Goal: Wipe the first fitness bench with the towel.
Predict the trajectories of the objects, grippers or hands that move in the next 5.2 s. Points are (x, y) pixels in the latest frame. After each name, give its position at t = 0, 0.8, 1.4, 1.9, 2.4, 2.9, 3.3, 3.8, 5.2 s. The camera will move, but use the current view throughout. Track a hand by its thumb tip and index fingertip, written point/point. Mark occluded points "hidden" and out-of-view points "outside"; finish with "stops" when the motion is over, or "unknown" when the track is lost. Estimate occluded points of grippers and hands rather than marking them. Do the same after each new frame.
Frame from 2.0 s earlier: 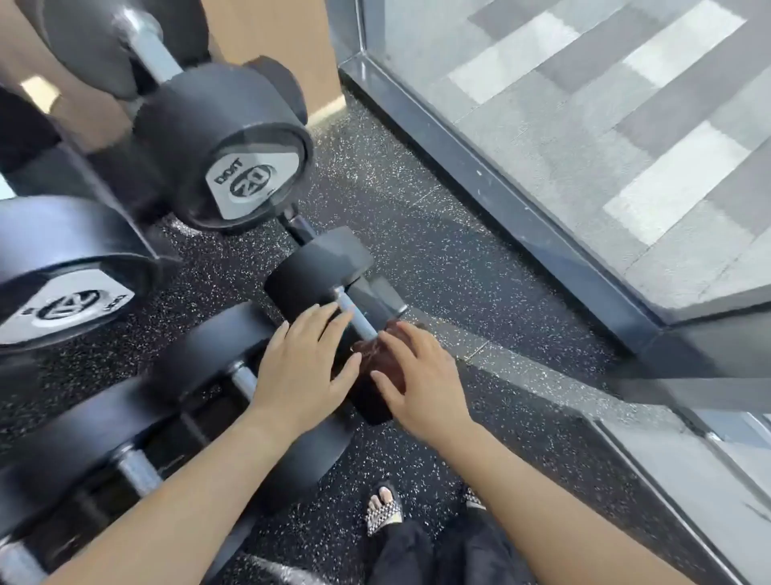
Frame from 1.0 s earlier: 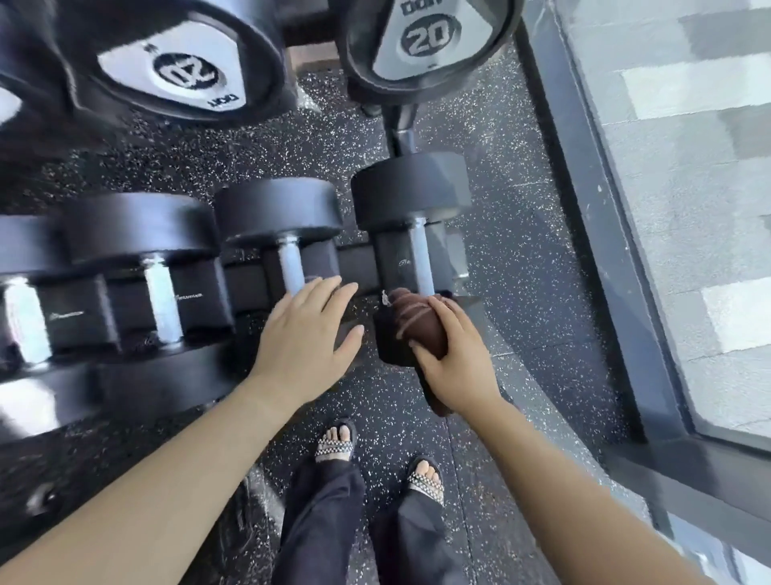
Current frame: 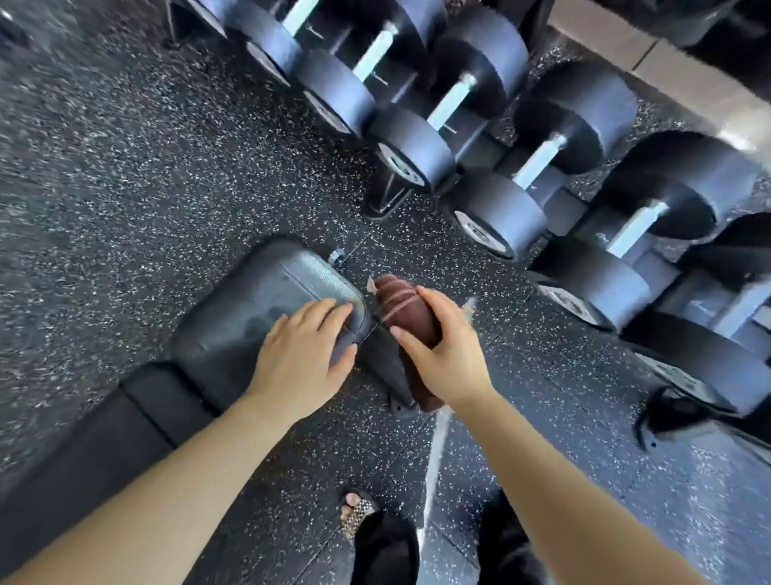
reddish-brown towel: (412, 329) (320, 301) (319, 307) (315, 300) (295, 278) (299, 301) (297, 318) (288, 314) (240, 364)
left hand: (350, 346)/(344, 307) (277, 329)/(265, 301) (277, 328)/(267, 298) (273, 324)/(254, 293) (268, 322)/(244, 297) (251, 333)/(234, 311) (246, 343)/(225, 323) (244, 342)/(220, 321) (187, 392)/(166, 368)
right hand: (391, 330)/(413, 292) (300, 320)/(299, 279) (301, 331)/(296, 289) (292, 319)/(290, 281) (271, 289)/(270, 257) (270, 315)/(267, 281) (269, 333)/(264, 301) (260, 329)/(256, 295) (207, 375)/(200, 344)

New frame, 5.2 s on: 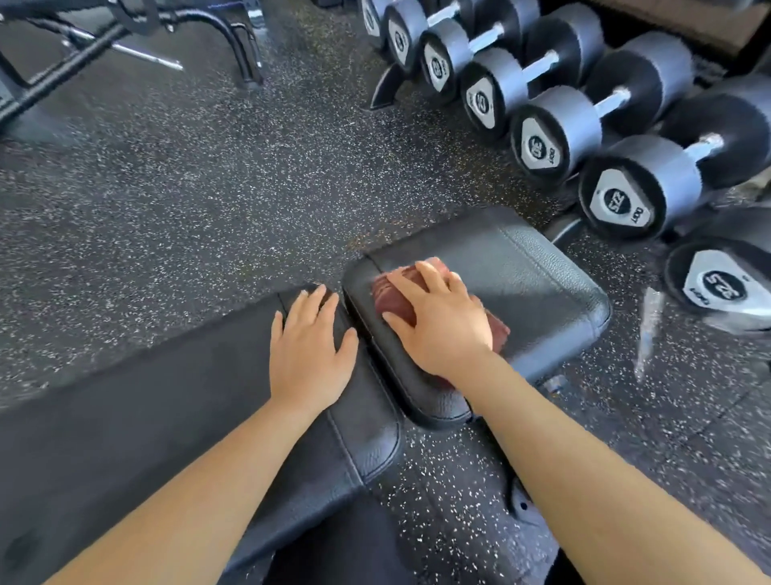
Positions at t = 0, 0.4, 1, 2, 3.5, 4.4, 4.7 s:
reddish-brown towel: (431, 314) (411, 294) (420, 319) (428, 331) (448, 377) (520, 376) (478, 391)
left hand: (349, 326)/(333, 291) (346, 323)/(332, 289) (351, 331)/(341, 298) (352, 332)/(343, 298) (371, 386)/(356, 343) (396, 387)/(384, 348) (381, 389)/(379, 352)
right hand: (389, 310)/(391, 272) (376, 292)/(387, 250) (387, 324)/(390, 273) (397, 315)/(405, 286) (433, 387)/(446, 348) (502, 380)/(527, 350) (469, 392)/(483, 354)

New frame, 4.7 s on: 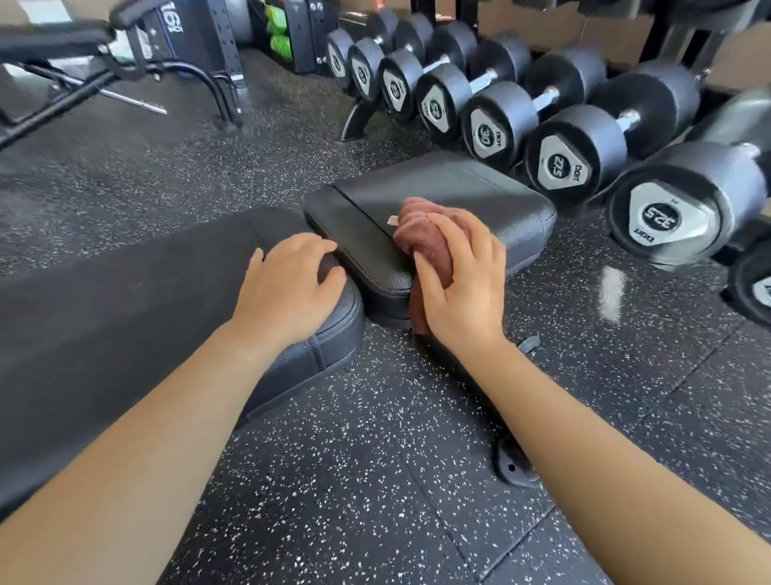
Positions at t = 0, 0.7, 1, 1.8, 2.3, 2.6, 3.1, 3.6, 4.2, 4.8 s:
reddish-brown towel: (431, 253) (277, 300) (268, 270) (243, 241) (200, 283) (126, 346) (148, 323) (156, 315) (143, 311) (84, 367)
left hand: (338, 262)/(336, 239) (193, 319)/(189, 280) (171, 290)/(163, 260) (171, 296)/(163, 263) (42, 346)/(52, 307) (36, 346)/(49, 309) (32, 345)/(46, 308) (36, 346)/(48, 304) (24, 348)/(40, 310) outside
right hand: (422, 252)/(433, 216) (239, 284)/(240, 245) (229, 250)/(233, 217) (206, 231)/(208, 200) (148, 267)/(158, 231) (80, 354)/(98, 301) (93, 309)/(125, 270) (96, 296)/(131, 262) (83, 290)/(114, 258) (17, 358)/(43, 316)

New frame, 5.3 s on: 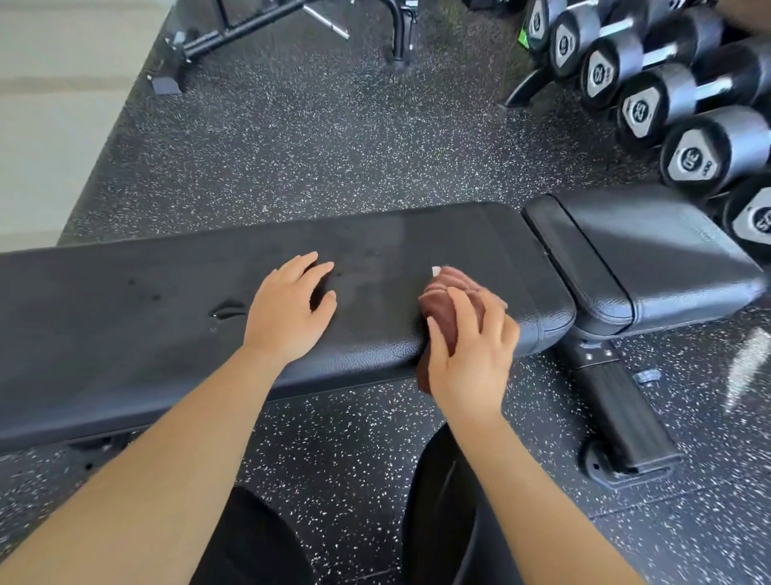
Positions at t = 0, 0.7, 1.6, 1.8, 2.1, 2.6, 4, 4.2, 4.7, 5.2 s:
reddish-brown towel: (454, 321) (389, 324) (375, 238) (375, 261) (376, 277) (346, 296) (237, 320) (262, 281) (207, 332) (219, 261)
left hand: (328, 290)/(327, 262) (313, 293)/(316, 265) (309, 290)/(307, 258) (308, 289)/(307, 258) (308, 287)/(305, 257) (263, 294)/(258, 266) (190, 272)/(201, 251) (191, 275)/(202, 251) (141, 307)/(150, 278) (137, 304)/(143, 275)
right hand: (433, 320)/(447, 294) (366, 313)/(376, 287) (352, 210)/(365, 195) (350, 236)/(358, 216) (349, 249)/(360, 227) (311, 281)/(315, 254) (212, 300)/(233, 273) (234, 250)/(254, 228) (169, 318)/(186, 286) (180, 235)/(201, 214)

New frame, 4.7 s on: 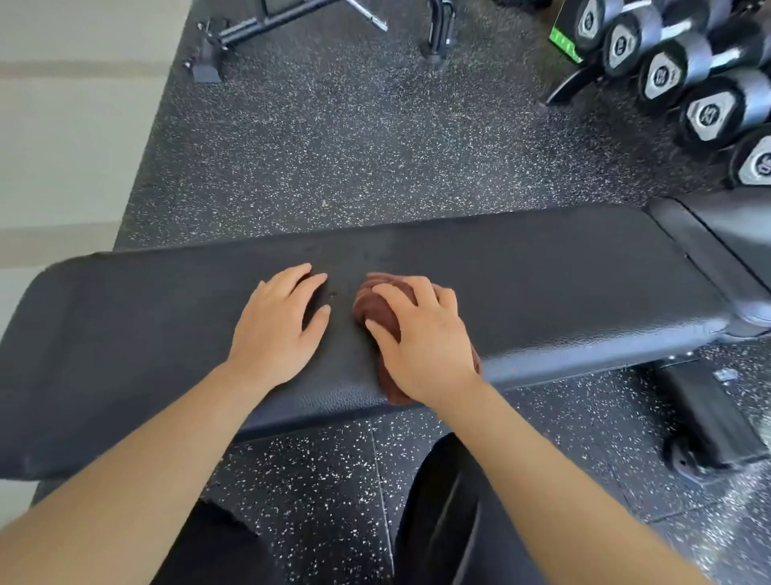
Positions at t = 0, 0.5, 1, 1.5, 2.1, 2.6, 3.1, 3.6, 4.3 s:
reddish-brown towel: (404, 332) (378, 260) (406, 355) (371, 292) (335, 270) (267, 348) (262, 328) (262, 270) (187, 332)
left hand: (323, 305)/(321, 276) (320, 302)/(317, 273) (319, 333)/(313, 294) (307, 329)/(296, 292) (232, 308)/(244, 274) (220, 302)/(240, 277) (202, 305)/(217, 277) (174, 312)/(187, 279) (94, 349)/(105, 313)
right hand: (369, 318)/(375, 285) (349, 233)/(359, 212) (384, 346)/(390, 312) (338, 268)/(343, 242) (304, 243)/(316, 220) (245, 327)/(267, 298) (229, 299)/(254, 271) (231, 235)/(253, 219) (146, 300)/(171, 271)

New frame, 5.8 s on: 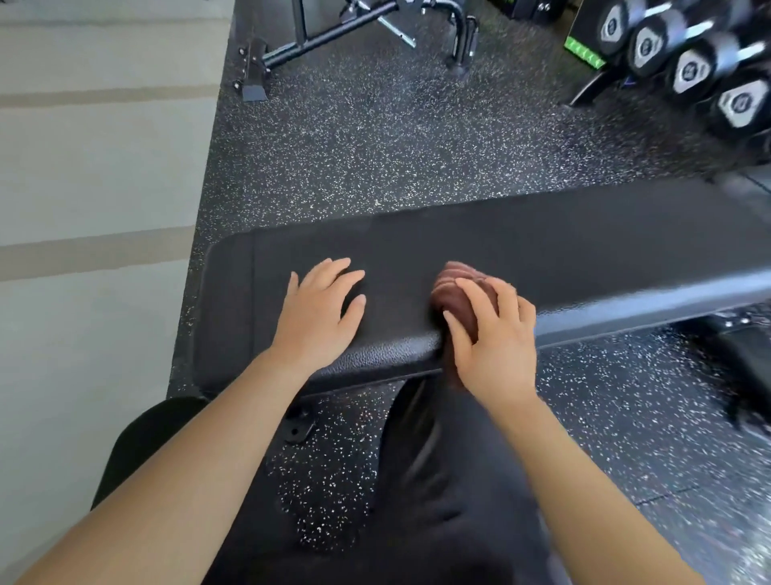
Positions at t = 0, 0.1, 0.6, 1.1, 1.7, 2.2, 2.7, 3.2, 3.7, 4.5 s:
reddish-brown towel: (464, 311) (487, 307) (559, 306) (511, 311) (314, 255) (263, 281) (244, 332) (353, 284) (379, 243) (340, 223)
left hand: (360, 294)/(361, 270) (394, 293)/(397, 268) (427, 296)/(425, 269) (415, 297)/(417, 271) (258, 268)/(241, 242) (167, 305)/(175, 292) (155, 305)/(173, 304) (272, 241)/(269, 230) (291, 239)/(291, 226) (285, 235)/(281, 226)
right hand: (451, 311)/(463, 284) (476, 303)/(489, 276) (548, 303)/(562, 277) (498, 306)/(509, 278) (278, 233)/(281, 211) (217, 264)/(223, 239) (205, 340)/(204, 305) (328, 262)/(331, 237) (359, 220)/(366, 200) (315, 208)/(320, 204)

